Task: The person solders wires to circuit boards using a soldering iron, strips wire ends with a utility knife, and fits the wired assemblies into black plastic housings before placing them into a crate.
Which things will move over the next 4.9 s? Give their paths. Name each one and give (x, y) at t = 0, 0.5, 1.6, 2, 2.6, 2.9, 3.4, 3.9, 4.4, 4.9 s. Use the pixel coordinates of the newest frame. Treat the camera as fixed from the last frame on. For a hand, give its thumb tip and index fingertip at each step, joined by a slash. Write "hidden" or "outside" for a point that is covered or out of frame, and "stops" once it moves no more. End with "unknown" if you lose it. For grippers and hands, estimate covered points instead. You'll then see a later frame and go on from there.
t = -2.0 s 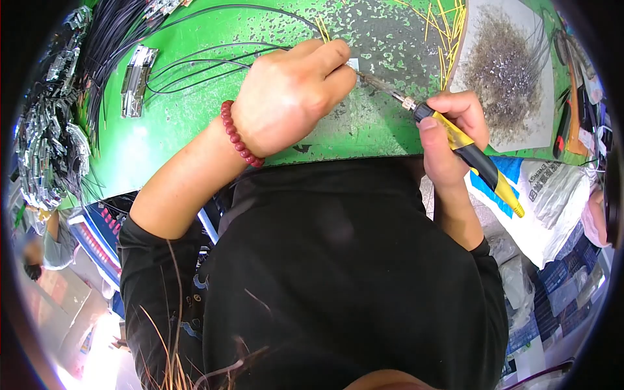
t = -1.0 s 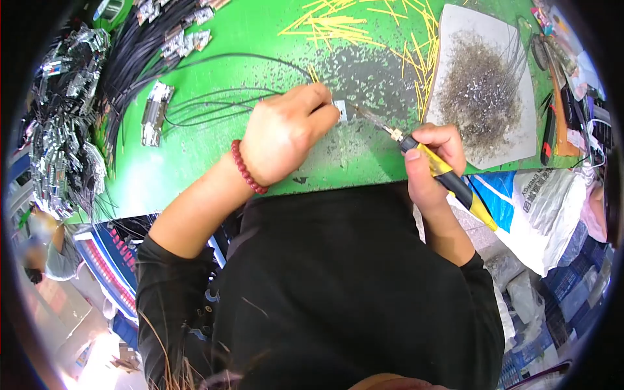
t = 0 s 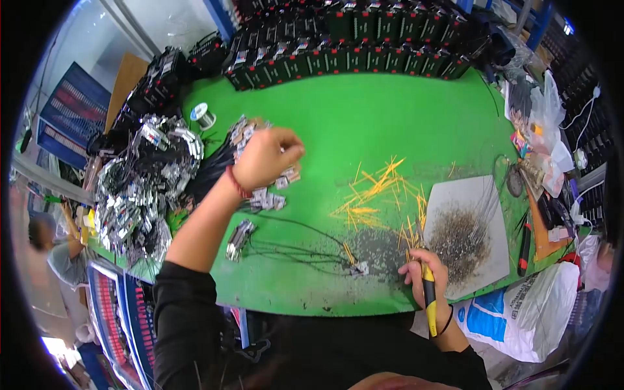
yellow and black soldering iron: (428, 283) (427, 269) (407, 263) (372, 281) (368, 240) (391, 278) (394, 280) (392, 286) (394, 283) (390, 289)
black plastic housing: hidden (327, 18) (343, 270) (322, 277) (316, 237) (317, 242) stops
left hand: (300, 151)/(298, 146) (331, 4)/(326, 9) (277, 302)/(285, 291) (323, 259)/(320, 259) (353, 270)/(352, 268) stops
right hand: (410, 264)/(409, 253) (410, 253)/(412, 243) (383, 249)/(384, 238) (353, 262)/(350, 253) (360, 217)/(353, 211) (368, 267)/(377, 253) (373, 269)/(380, 257) (373, 273)/(380, 264) (374, 273)/(383, 259) (370, 276)/(377, 265)

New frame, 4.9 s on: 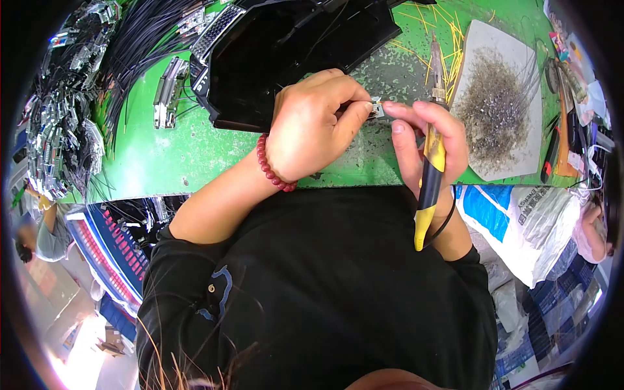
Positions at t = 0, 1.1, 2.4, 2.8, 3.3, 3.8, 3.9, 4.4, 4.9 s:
yellow and black soldering iron: (434, 151) (402, 128) (538, 185) (521, 184) (453, 167) (447, 164) (452, 170) (447, 165) (444, 165)
right hand: (394, 123)/(412, 103) (378, 122)/(380, 94) (533, 154)/(536, 153) (516, 166)/(516, 157) (425, 151)/(436, 139) (417, 147)/(429, 138) (422, 149)/(435, 138) (421, 148)/(437, 135) (415, 149)/(430, 137)

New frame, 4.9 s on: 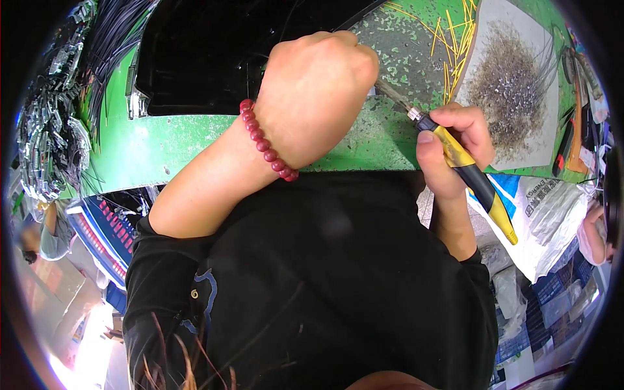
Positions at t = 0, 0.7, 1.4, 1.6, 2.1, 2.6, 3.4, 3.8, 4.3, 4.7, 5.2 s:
yellow and black soldering iron: (453, 153) (457, 161) (454, 159) (464, 163) (466, 159) (430, 120) (424, 38) (414, 47) (426, 51) (505, 154) (461, 153)
black plastic housing: (234, 41) (234, 41) (234, 41) (234, 41) (234, 41) (234, 41) outside outside outside (233, 40) (233, 40)
right hand: (418, 131)/(437, 118) (421, 138)/(440, 127) (421, 138)/(439, 128) (428, 140)/(447, 130) (433, 126)/(449, 93) (388, 91)/(404, 63) (388, 1)/outside (388, 18)/outside (396, 22)/outside (458, 107)/(486, 75) (416, 113)/(442, 93)

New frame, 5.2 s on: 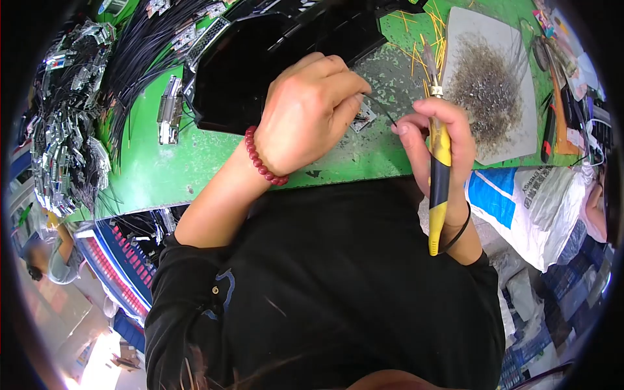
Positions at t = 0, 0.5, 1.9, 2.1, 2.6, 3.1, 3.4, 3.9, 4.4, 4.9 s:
yellow and black soldering iron: (440, 146) (428, 134) (407, 141) (422, 145) (441, 177) (433, 180) (440, 180) (436, 178) (434, 174) (445, 166)
left hand: (354, 97)/(363, 89) (356, 111)/(355, 109) (347, 120)/(346, 116) (346, 119)/(345, 115) (351, 117)/(347, 114) unknown
right hand: (401, 122)/(417, 103) (386, 116)/(402, 88) (381, 121)/(381, 102) (393, 127)/(397, 94) (416, 164)/(429, 150) (403, 167)/(418, 154) (409, 168)/(425, 157) (404, 169)/(420, 152) (403, 165)/(417, 152) (422, 152)/(438, 131)

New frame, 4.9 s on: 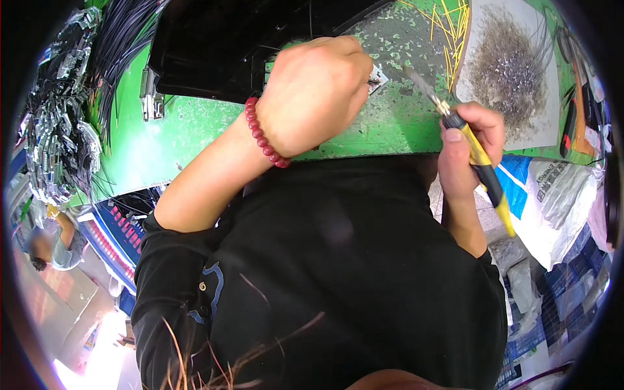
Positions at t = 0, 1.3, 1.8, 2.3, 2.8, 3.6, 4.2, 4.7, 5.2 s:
yellow and black soldering iron: (471, 148) (586, 94) (563, 166) (399, 92) (396, 106) (393, 118) (413, 121) (406, 122) (403, 117)
small circuit board with black wires: (376, 79) outside (511, 72) hidden hidden (171, 277) (125, 259) (80, 235) (80, 235)
chrome light bar with wires: (149, 92) (149, 92) hidden hidden (79, 81) (84, 277) (156, 68) (148, 71) (148, 71)
black plastic housing: (244, 31) (244, 31) (244, 31) outside (146, 171) (132, 278) (121, 127) (108, 141) (108, 141)
left hand: (357, 79)/(354, 76) (176, 83)/(179, 31) unknown

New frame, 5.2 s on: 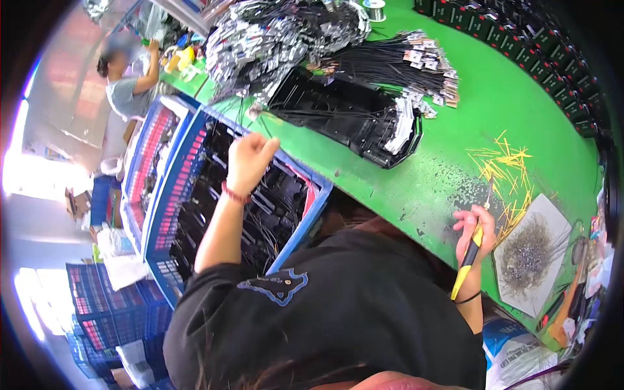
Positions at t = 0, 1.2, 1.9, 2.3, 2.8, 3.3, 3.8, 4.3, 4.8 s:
yellow and black soldering iron: (475, 240) (474, 240) (479, 238) (476, 233) (476, 229) (476, 230) (479, 238) (479, 226) (499, 231)
chrome light bar with wires: (402, 125) (402, 125) (211, 179) (224, 186) (233, 189) (233, 164) hidden hidden hidden
black plastic housing: (343, 115) (343, 115) (189, 166) (202, 174) (214, 177) (212, 153) hidden hidden hidden
left hand: (277, 142)/(268, 155) (323, 124)/(324, 164) (183, 179)/(184, 183) (201, 196)/(199, 197) (214, 206)/(209, 201) (231, 163)/(225, 158) (253, 154)/(245, 153) (326, 133)/(327, 130) (417, 101)/(418, 97)
right hand: (470, 216)/(473, 206) (468, 214)/(472, 204) (475, 208)/(480, 198) (473, 203)/(478, 196) (472, 202)/(479, 195) (472, 203)/(479, 196) (477, 208)/(483, 200) (471, 202)/(474, 195) (491, 208)/(495, 201)

